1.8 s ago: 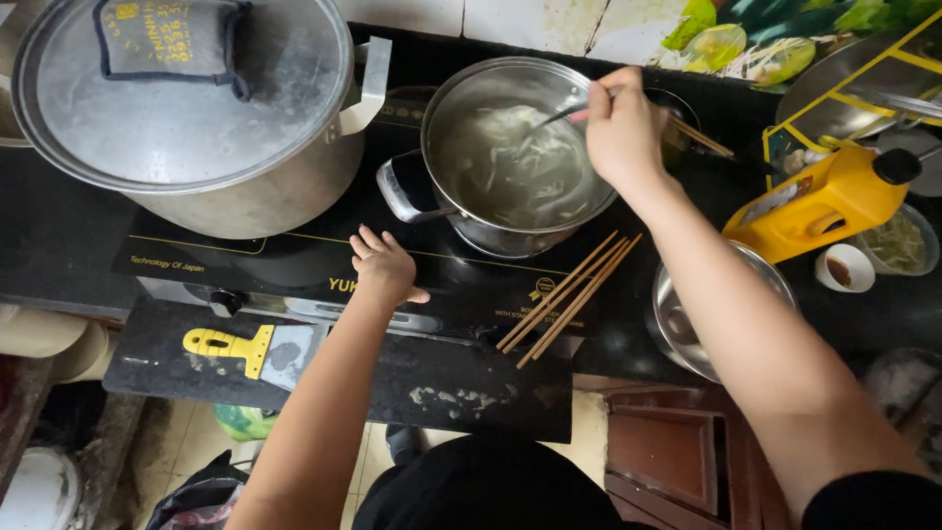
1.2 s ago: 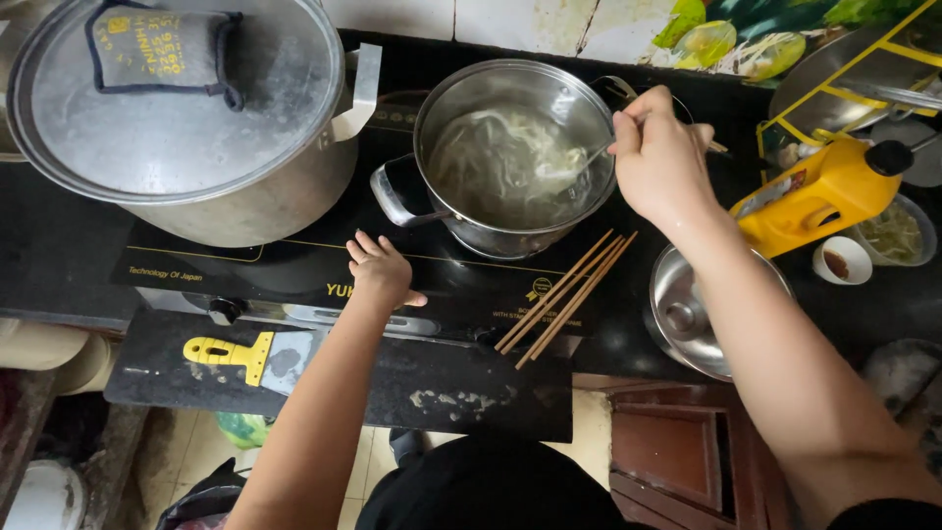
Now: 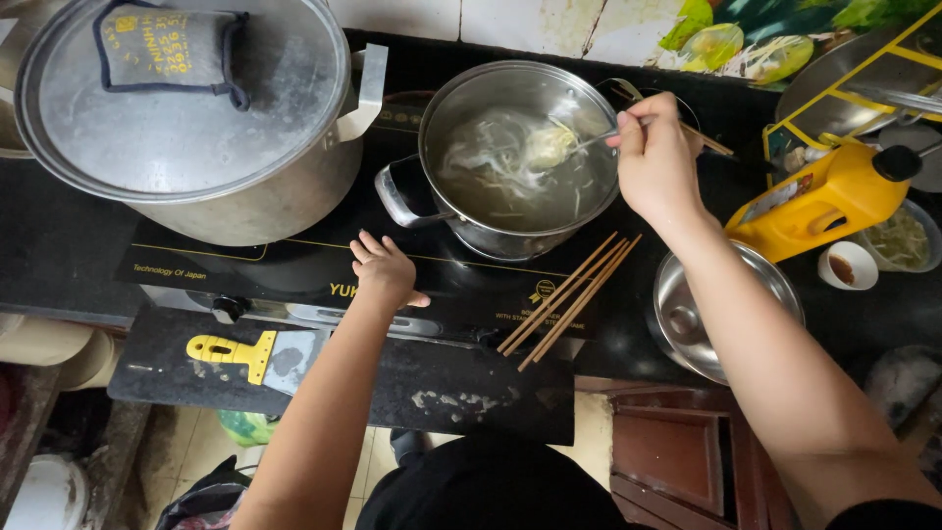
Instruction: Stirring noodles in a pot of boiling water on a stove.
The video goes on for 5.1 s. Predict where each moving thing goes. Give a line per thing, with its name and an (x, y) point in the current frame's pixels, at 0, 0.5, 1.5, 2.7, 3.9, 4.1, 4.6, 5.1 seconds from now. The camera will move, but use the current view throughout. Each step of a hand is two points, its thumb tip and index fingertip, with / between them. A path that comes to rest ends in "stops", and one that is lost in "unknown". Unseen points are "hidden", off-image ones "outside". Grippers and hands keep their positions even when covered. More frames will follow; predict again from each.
metal slotted ladle: (592, 141) (575, 129) (518, 143) (588, 182) (544, 165) (560, 171) (587, 189) (540, 191)
right hand: (626, 120)/(635, 117) (600, 123)/(604, 117) (552, 138)/(546, 138) (625, 133)/(629, 146) (584, 143)/(579, 152) (603, 147)/(602, 155) (607, 175)/(619, 179) (539, 186)/(542, 181)

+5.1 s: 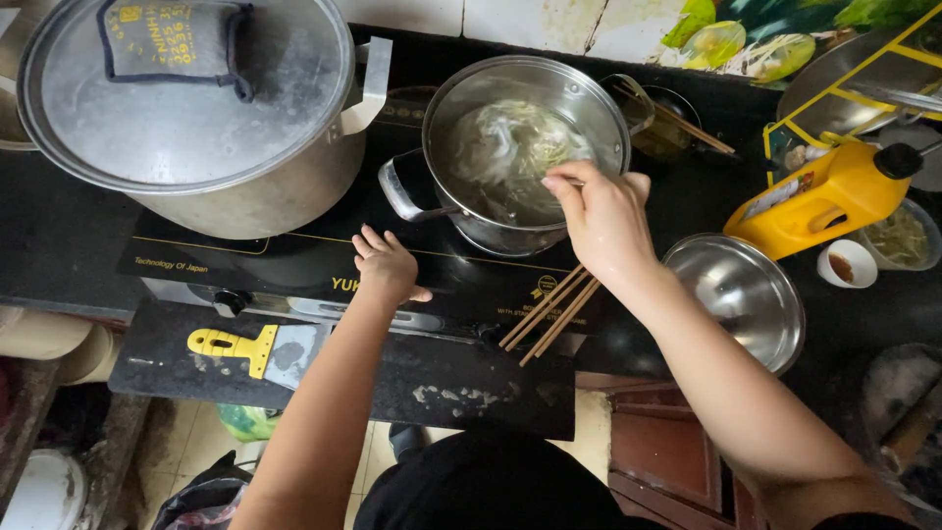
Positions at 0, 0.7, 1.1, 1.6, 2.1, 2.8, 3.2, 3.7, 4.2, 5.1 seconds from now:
metal slotted ladle: (548, 185) (548, 204) (513, 183) (552, 202) (502, 179) (510, 217) (524, 165) (532, 223) (526, 210) (529, 200)
right hand: (547, 181)/(549, 176) (554, 198)/(568, 195) (509, 193)/(518, 186) (552, 201)/(568, 201) (505, 183)/(514, 172) (502, 224)/(509, 221) (521, 168)/(529, 160) (532, 238)/(541, 229) (516, 232)/(528, 227) (528, 221)/(535, 210)

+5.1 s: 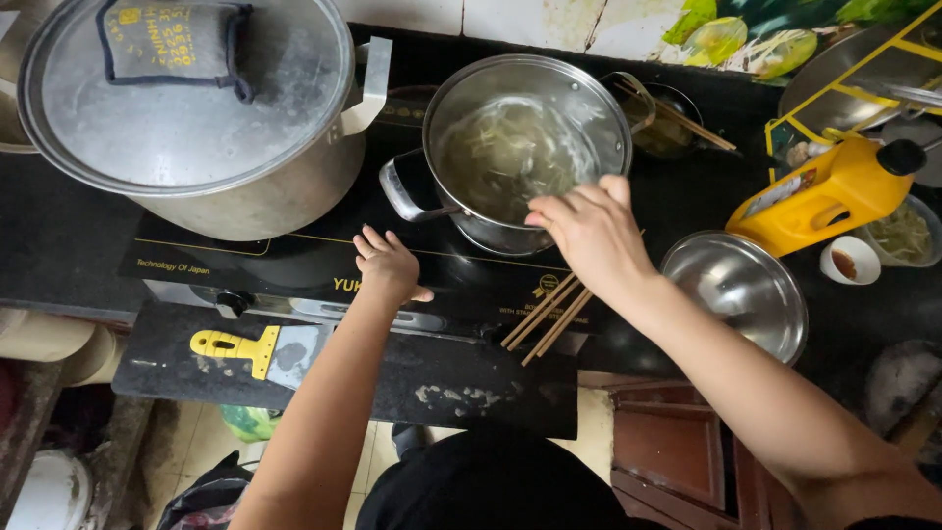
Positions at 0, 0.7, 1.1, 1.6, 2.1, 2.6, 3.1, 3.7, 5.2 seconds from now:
metal slotted ladle: (530, 197) (531, 189) (534, 183) (536, 197) (537, 186) (534, 196) (567, 182) (610, 170) (623, 171)
right hand: (530, 219)/(536, 207) (522, 217)/(532, 211) (533, 211)/(542, 200) (524, 224)/(534, 214) (534, 214)/(538, 208) (536, 218)/(543, 209) (622, 228)/(609, 211) (692, 227)/(673, 201) (716, 232)/(694, 207)

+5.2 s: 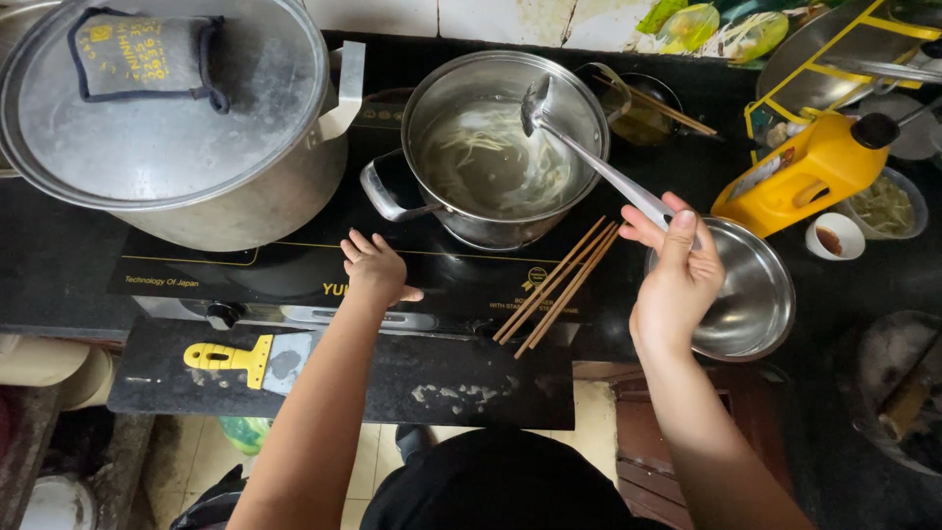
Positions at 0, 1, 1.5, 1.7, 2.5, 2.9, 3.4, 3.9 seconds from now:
metal slotted ladle: (596, 162) (597, 163) (597, 185) (604, 186) (603, 150) (598, 141) (606, 139) (612, 152)
right hand: (689, 217)/(668, 194) (691, 218)/(669, 197) (684, 216)/(657, 205) (668, 215)/(646, 212) (650, 199)/(652, 163) (630, 167)/(625, 155) (651, 156)/(644, 138) (669, 153)/(667, 142)

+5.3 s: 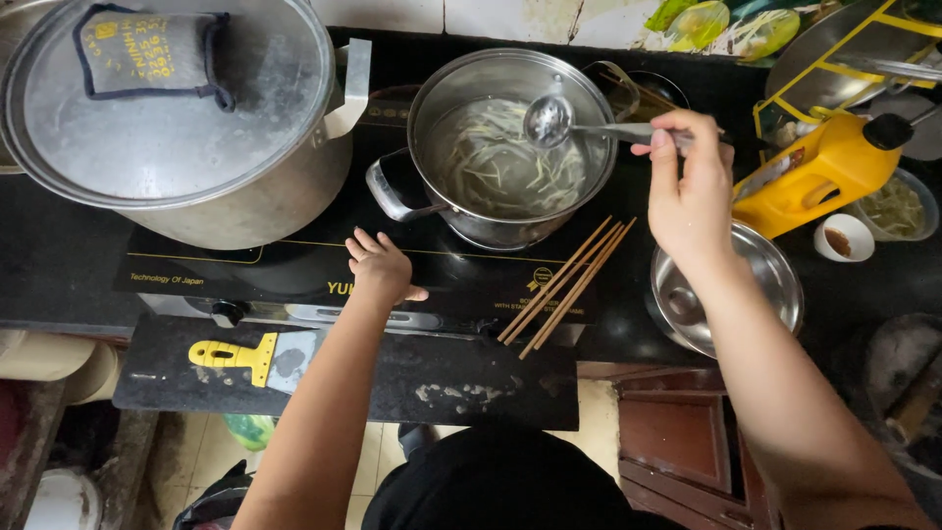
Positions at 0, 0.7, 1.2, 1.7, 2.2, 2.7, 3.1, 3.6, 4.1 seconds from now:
metal slotted ladle: (609, 130) (606, 154) (610, 152) (612, 150) (610, 147) (593, 123) (599, 146) (569, 169) (545, 131)
right hand: (664, 133)/(659, 125) (664, 129)/(664, 130) (676, 128)/(670, 130) (682, 128)/(677, 131) (681, 126)/(678, 128) (643, 129)/(632, 112) (635, 139)/(630, 129) (601, 130)/(595, 141) (579, 111)/(587, 109)

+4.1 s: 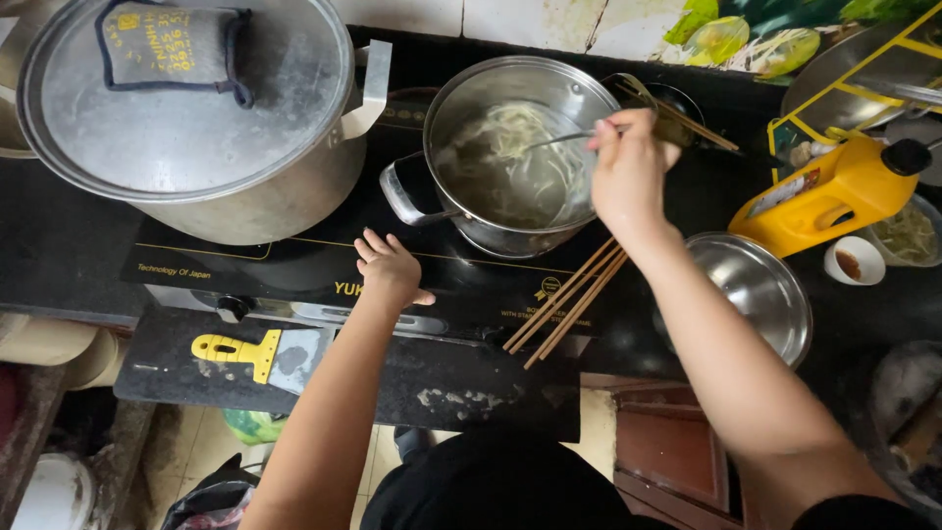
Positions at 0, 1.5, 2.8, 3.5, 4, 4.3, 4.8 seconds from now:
metal slotted ladle: (564, 138) (575, 155) (556, 165) (559, 166) (568, 165) (562, 158) (560, 175)
right hand: (599, 120)/(608, 119) (586, 146)/(604, 146) (568, 151)/(586, 148) (569, 150)/(592, 147) (582, 140)/(606, 141) (575, 140)/(598, 136) (569, 150)/(593, 149)

